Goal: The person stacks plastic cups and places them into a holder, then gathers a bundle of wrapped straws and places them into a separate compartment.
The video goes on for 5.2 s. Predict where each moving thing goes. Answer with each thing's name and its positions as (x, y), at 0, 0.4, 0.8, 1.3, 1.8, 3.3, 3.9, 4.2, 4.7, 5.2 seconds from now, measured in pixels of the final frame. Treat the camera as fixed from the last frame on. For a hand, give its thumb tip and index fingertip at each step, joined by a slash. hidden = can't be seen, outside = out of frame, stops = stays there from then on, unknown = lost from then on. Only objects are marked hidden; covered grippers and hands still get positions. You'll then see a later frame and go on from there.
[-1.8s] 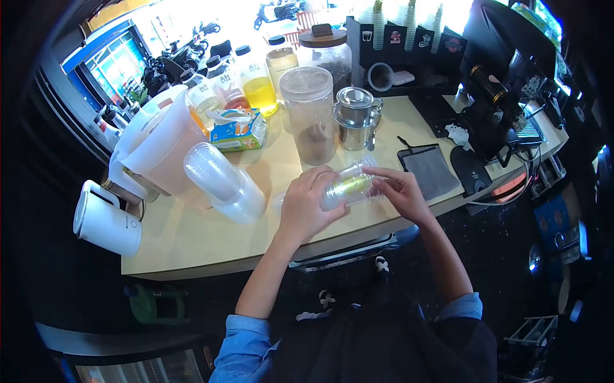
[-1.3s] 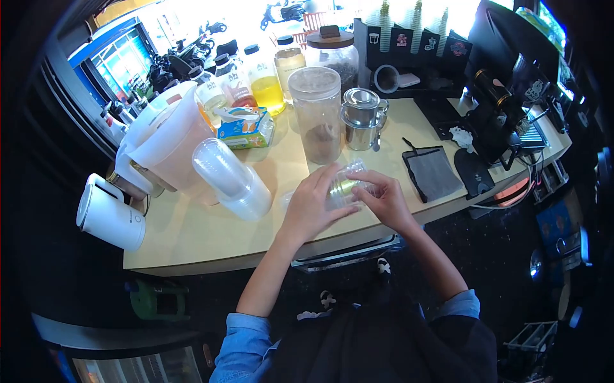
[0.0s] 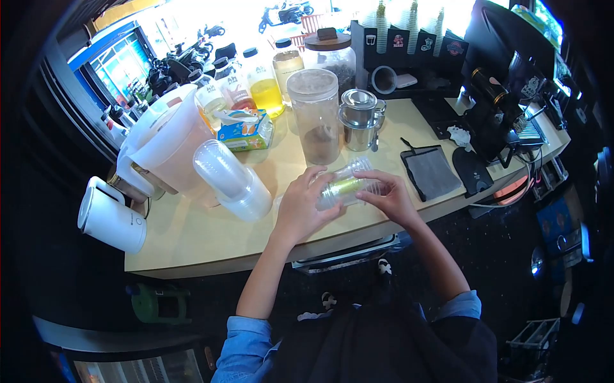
stack of clear printed plastic cups: (341, 187) (327, 188) (327, 189) (327, 190) (327, 189) (334, 188) stops
left hand: (339, 206)/(333, 177) (337, 211)/(318, 169) (336, 210)/(320, 172) (336, 209)/(323, 174) (337, 208)/(325, 174) (341, 211)/(328, 176) (335, 209)/(320, 163) (333, 211)/(319, 168) (330, 214)/(318, 178) (331, 215)/(320, 180)
right hand: (362, 193)/(354, 178) (341, 195)/(339, 182) (338, 198)/(335, 184) (342, 197)/(339, 184) (342, 196)/(342, 182) (343, 197)/(344, 182) (344, 199)/(342, 178) (347, 198)/(344, 178) (353, 195)/(352, 176) (350, 197)/(350, 181)

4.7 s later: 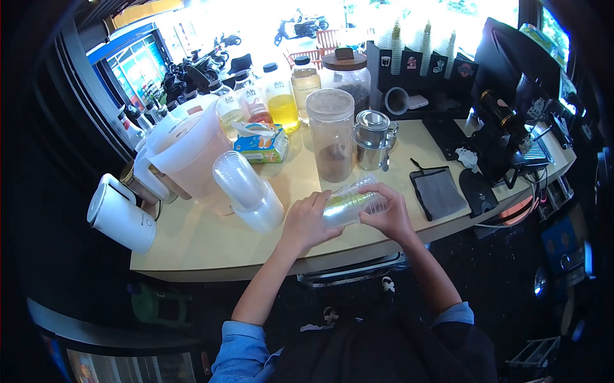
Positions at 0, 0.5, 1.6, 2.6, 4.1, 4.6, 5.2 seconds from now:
stack of clear printed plastic cups: (347, 204) (349, 208) (341, 209) (435, 50) hidden hidden hidden
left hand: (340, 229)/(330, 194) (341, 231)/(333, 196) (337, 228)/(311, 201) (447, 57)/(414, 34) (416, 39)/(403, 29) (267, 227)/(223, 203) (277, 221)/(246, 197)
right hand: (363, 212)/(363, 194) (361, 214)/(361, 199) (356, 220)/(368, 191) (431, 81)/(430, 68) (417, 28)/(418, 43) (271, 219)/(269, 166) (257, 225)/(256, 178)

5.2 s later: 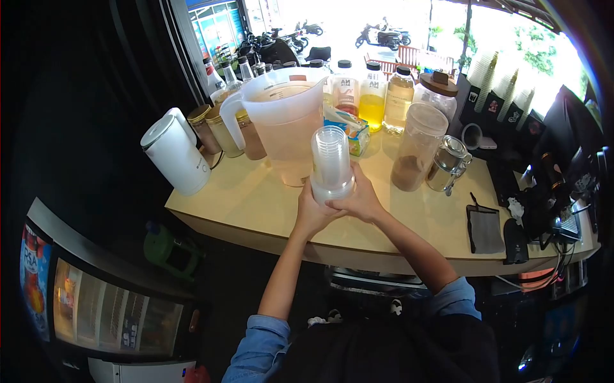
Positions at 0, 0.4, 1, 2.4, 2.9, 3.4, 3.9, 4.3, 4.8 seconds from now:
tall stack of clear plastic cups: (332, 168) (332, 184) (328, 172) (328, 172) (328, 172) (328, 172) (328, 172) (336, 174) (346, 177)
short stack of clear printed plastic cups: hidden (349, 120) (404, 197) (539, 79) (523, 49) (513, 60) hidden hidden hidden
left hand: (350, 206)/(327, 174) (345, 205)/(324, 174) (373, 173)/(358, 140) (541, 89)/(520, 49) (531, 50)/(518, 24) (521, 64)/(511, 43) (524, 94)/(520, 84) (451, 127)/(452, 114) (352, 209)/(334, 177)
right hand: (331, 203)/(343, 160) (334, 171)/(353, 125) (453, 197)/(408, 193) (535, 122)/(537, 111) (529, 112)/(531, 104) (523, 112)/(525, 105) (524, 105)/(523, 99) (452, 154)/(453, 149) (345, 211)/(356, 171)

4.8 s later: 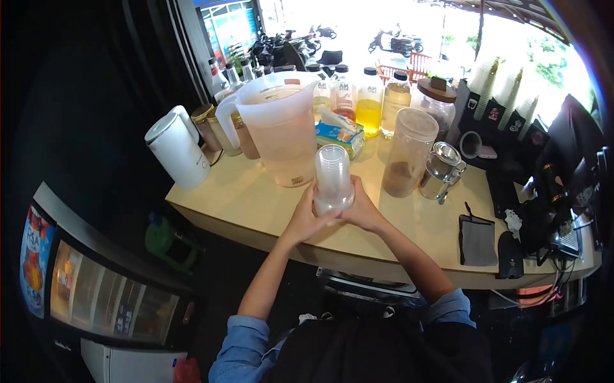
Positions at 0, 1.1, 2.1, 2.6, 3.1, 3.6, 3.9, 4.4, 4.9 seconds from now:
tall stack of clear plastic cups: (333, 180) (349, 181) (339, 187) (336, 203) (336, 203) (336, 203) (336, 203) hidden hidden
short stack of clear printed plastic cups: hidden hidden (363, 123) (348, 183) (315, 178) (334, 175) (409, 128) (555, 76) (543, 78)
left hand: (336, 212)/(321, 180) (355, 221)/(335, 182) (350, 214)/(320, 177) (305, 185)/(279, 147) (303, 184)/(277, 156) (327, 185)/(293, 148) (404, 133)/(360, 85) (560, 84)/(545, 44) (551, 79)/(542, 55)
right hand: (330, 213)/(344, 174) (344, 210)/(353, 178) (353, 165)/(368, 135) (396, 189)/(360, 184) (366, 187)/(357, 179) (385, 193)/(378, 188) (441, 171)/(438, 166) (545, 116)/(542, 113) (537, 119)/(538, 113)

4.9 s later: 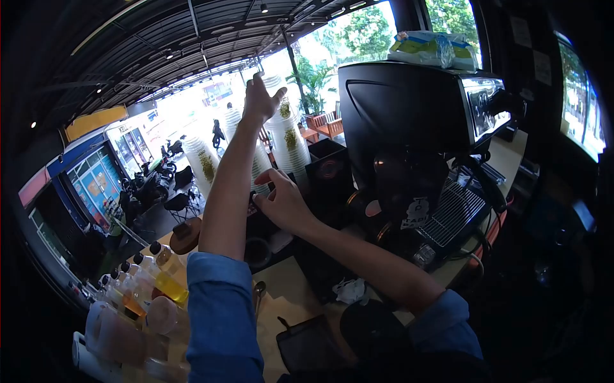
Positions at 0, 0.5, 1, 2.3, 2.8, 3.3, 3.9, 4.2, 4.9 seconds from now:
tall stack of clear plastic cups: hidden hidden hidden (175, 371) (217, 379) (224, 379) (218, 382) (215, 381) (212, 374)
short stack of clear printed plastic cups: (277, 101) (277, 118) hidden hidden hidden hidden hidden hidden hidden
left hand: (286, 90)/(260, 73) (284, 112)/(259, 93) (169, 338)/(161, 328) (177, 381)/(175, 369) outside/(181, 366) outside/(205, 374) outside/(205, 376) outside/(202, 375) outside/(198, 361)
right hand: (258, 198)/(260, 183) (273, 197)/(279, 179) (185, 326)/(195, 330) (186, 372)/(186, 368) outside/(228, 381) outside outside outside (231, 379)/(233, 374)

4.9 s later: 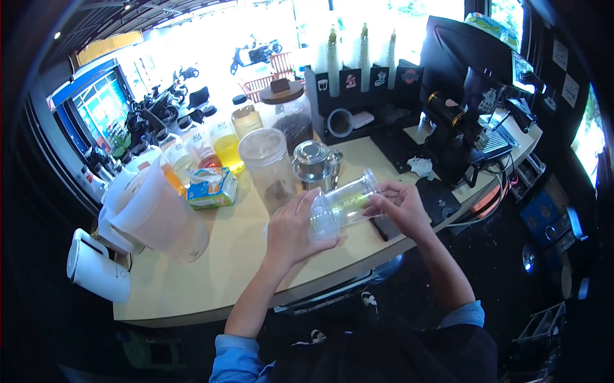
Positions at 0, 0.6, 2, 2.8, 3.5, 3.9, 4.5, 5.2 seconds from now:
tall stack of clear plastic cups: (315, 220) (374, 104) (293, 62) (306, 65) (328, 60) (351, 62) (339, 71) (340, 42)
single clear printed plastic cup: (351, 201) (378, 75) (325, 23) (323, 23) hidden hidden hidden hidden
single clear printed plastic cup: hidden hidden hidden hidden hidden hidden (373, 51) outside
left hand: (336, 238)/(320, 190) (393, 125)/(354, 74) (308, 83)/(284, 42) (320, 85)/(300, 47) (346, 77)/(316, 41) (363, 83)/(344, 41) (356, 87)/(336, 46) (357, 60)/(334, 25)
right hand: (371, 198)/(367, 198) (408, 88)/(392, 68) (313, 4)/outside (316, 35)/(331, 19) (329, 48)/(330, 51) (359, 60)/(358, 59) (392, 45)/(389, 36) outside

